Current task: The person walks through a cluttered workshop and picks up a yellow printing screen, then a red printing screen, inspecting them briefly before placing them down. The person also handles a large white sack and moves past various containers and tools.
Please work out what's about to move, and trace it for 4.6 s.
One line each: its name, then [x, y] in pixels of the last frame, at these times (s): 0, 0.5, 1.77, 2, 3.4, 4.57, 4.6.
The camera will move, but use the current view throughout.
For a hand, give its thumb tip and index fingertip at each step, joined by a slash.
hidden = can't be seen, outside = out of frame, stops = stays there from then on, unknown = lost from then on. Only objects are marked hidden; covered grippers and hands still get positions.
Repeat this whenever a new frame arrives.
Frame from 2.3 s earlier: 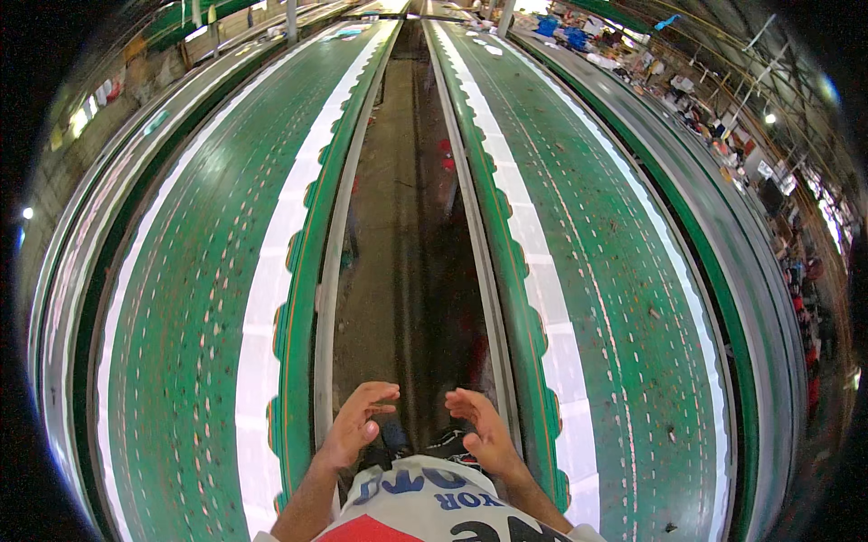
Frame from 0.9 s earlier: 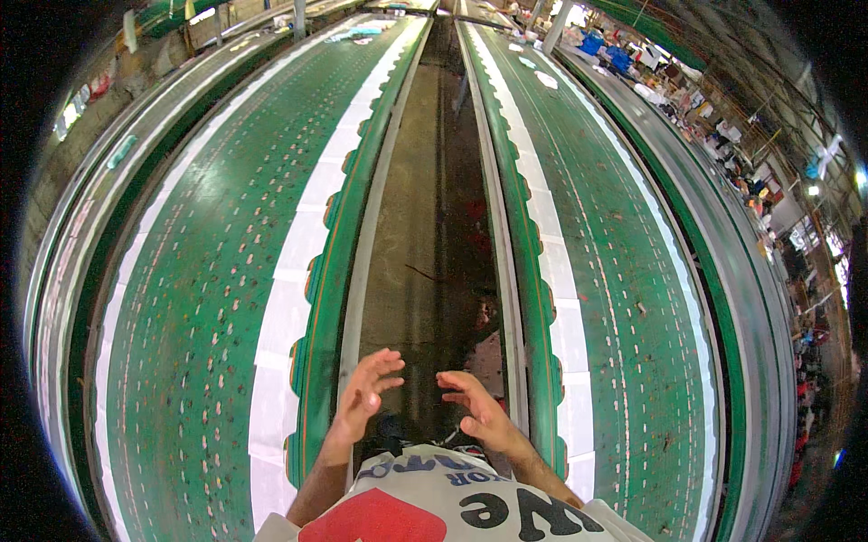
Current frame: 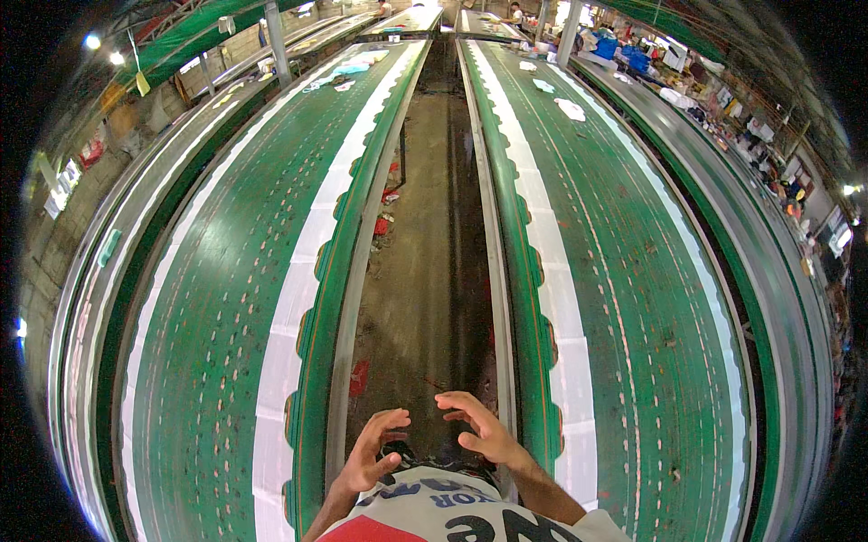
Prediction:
left hand: [402, 457]/[403, 411] [371, 255]/[383, 236] [442, 137]/[441, 132] [439, 120]/[439, 111] [433, 63]/[429, 65] [432, 50]/[431, 54] [433, 50]/[432, 54]
right hand: [460, 440]/[441, 399] [415, 295]/[417, 279] [459, 140]/[458, 138] [446, 128]/[446, 124] [446, 68]/[444, 67] [440, 55]/[438, 55] [440, 54]/[438, 55]

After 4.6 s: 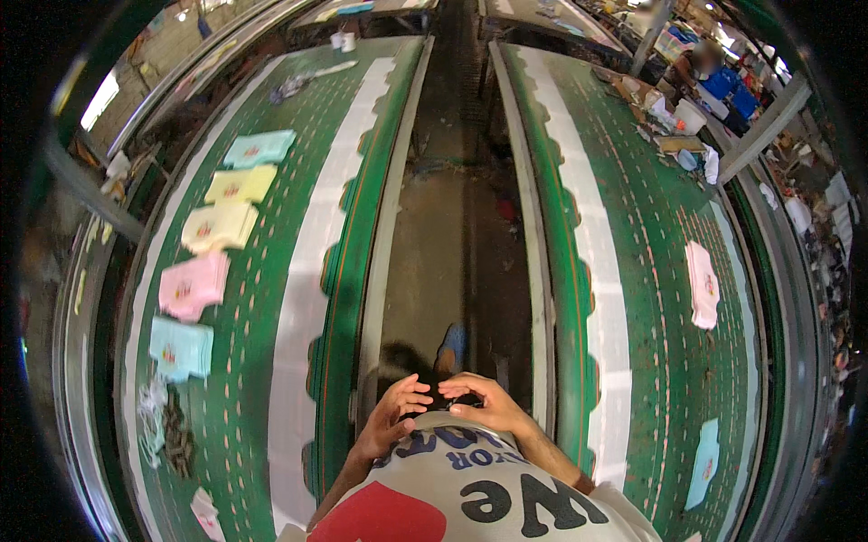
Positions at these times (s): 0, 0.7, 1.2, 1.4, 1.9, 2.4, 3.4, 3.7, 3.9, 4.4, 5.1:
left hand: [413, 422]/[412, 376] [471, 217]/[476, 183] [442, 75]/[438, 52] [430, 13]/[410, 1] outside [452, 37]/[454, 38] [453, 17]/[453, 17] [464, 6]/[463, 7] [472, 8]/[473, 10] [490, 5]/[493, 6] [509, 13]/[510, 16]
right hand: [450, 412]/[440, 388] [497, 194]/[488, 187] [490, 92]/[483, 90] [488, 92]/[482, 94] [468, 40]/[462, 42] [472, 40]/[469, 43] [471, 22]/[470, 22] [484, 18]/[486, 18] [491, 22]/[493, 22] [502, 19]/[503, 20] [519, 19]/[518, 19]

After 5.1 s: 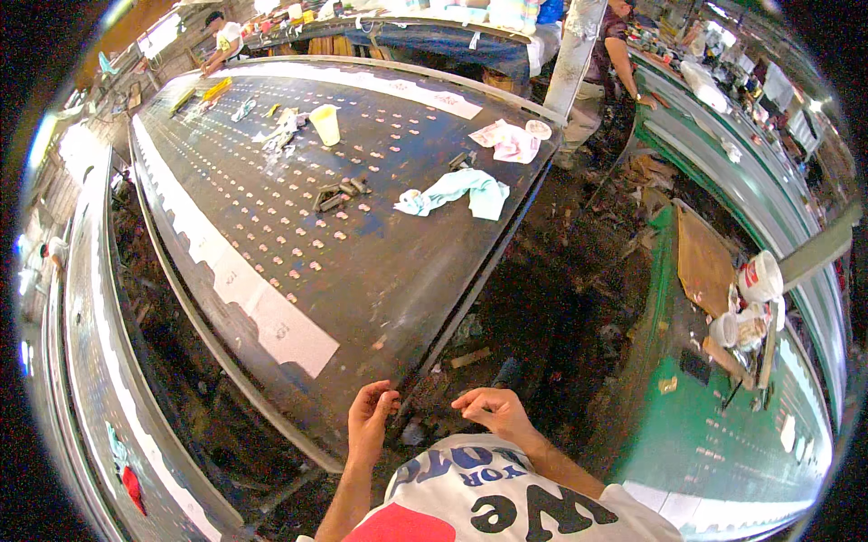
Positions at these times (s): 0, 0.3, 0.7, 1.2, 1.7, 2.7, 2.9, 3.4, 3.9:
left hand: [388, 392]/[389, 382] [479, 322]/[478, 319] [598, 260]/[597, 261] [613, 176]/[613, 181] [606, 139]/[605, 144] [583, 84]/[583, 87] [564, 72]/[563, 75] [541, 66]/[538, 69] [531, 47]/[525, 48]
right hand: [466, 408]/[465, 411] [542, 340]/[540, 345] [623, 294]/[621, 300] [627, 202]/[625, 199] [629, 163]/[626, 164] [603, 93]/[598, 92] [585, 80]/[580, 79] [558, 68]/[554, 71] [536, 45]/[532, 47]

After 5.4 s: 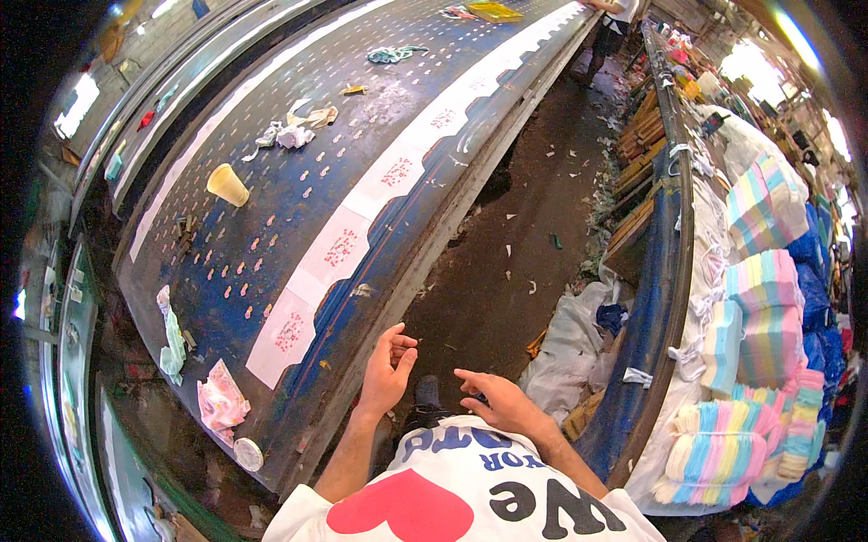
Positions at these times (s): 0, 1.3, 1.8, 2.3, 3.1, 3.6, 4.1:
left hand: [413, 351]/[403, 325] [554, 194]/[551, 193] [514, 110]/[511, 109] [529, 94]/[525, 103] [559, 98]/[545, 102] [589, 96]/[577, 89] [581, 58]/[567, 58]
right hand: [464, 403]/[459, 373] [571, 201]/[562, 190] [547, 126]/[541, 122] [534, 117]/[526, 114] [594, 105]/[585, 99] [620, 108]/[616, 104] [608, 80]/[603, 76]

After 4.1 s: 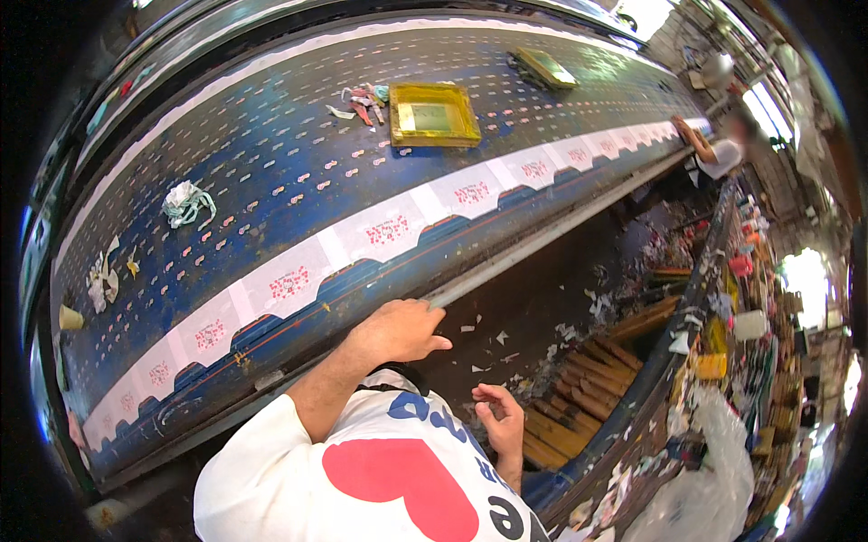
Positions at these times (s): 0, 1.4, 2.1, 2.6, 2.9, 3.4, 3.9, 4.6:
left hand: [443, 342]/[429, 316] [526, 253]/[508, 242] [530, 226]/[506, 218] [539, 213]/[514, 214] [562, 204]/[539, 203] [595, 193]/[577, 187] [596, 190]/[580, 185] [589, 194]/[571, 193]
right hand: [474, 405]/[477, 387] [590, 295]/[574, 282] [524, 231]/[520, 217] [530, 219]/[525, 203] [559, 209]/[554, 195] [595, 192]/[593, 180] [596, 191]/[595, 177] [590, 196]/[588, 180]

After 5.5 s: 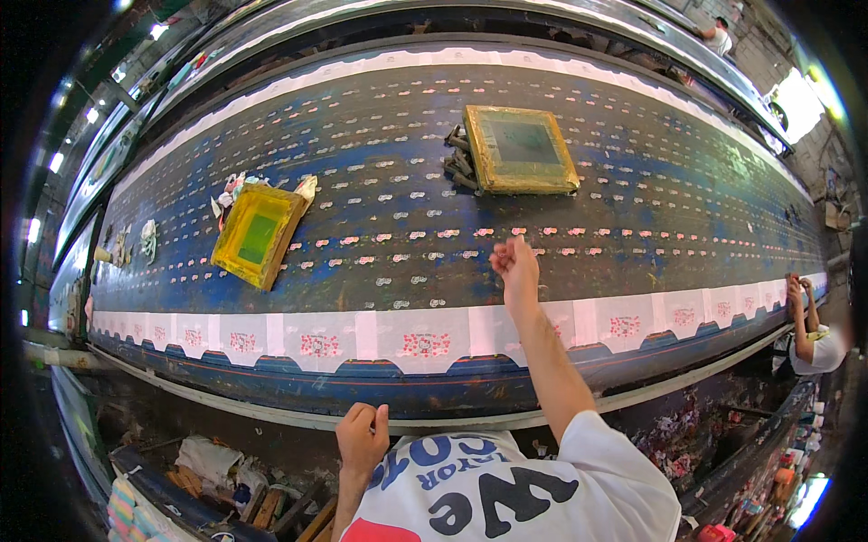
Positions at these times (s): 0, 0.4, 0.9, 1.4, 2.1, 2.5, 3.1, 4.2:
yellow printing screen: [258, 234] [258, 234] [258, 234] [258, 234] [258, 234] [258, 234] [258, 234] [279, 245]
dark green printing screen with yellowish frame: [521, 149] [524, 148] [585, 142] [472, 276] [542, 201] [618, 153] [594, 182] [594, 182]
left hand: [387, 409]/[379, 419] [400, 406]/[390, 414] [390, 416]/[382, 421] [359, 395]/[385, 378] [359, 419]/[368, 407] [339, 420]/[347, 411] [311, 374]/[306, 362] [259, 317]/[231, 303]
right hand: [517, 238]/[507, 242] [493, 166]/[491, 172] [569, 220]/[577, 202] [568, 343]/[571, 354] [584, 258]/[594, 244] [620, 187]/[618, 182] [506, 295]/[478, 298] [351, 401]/[371, 359]

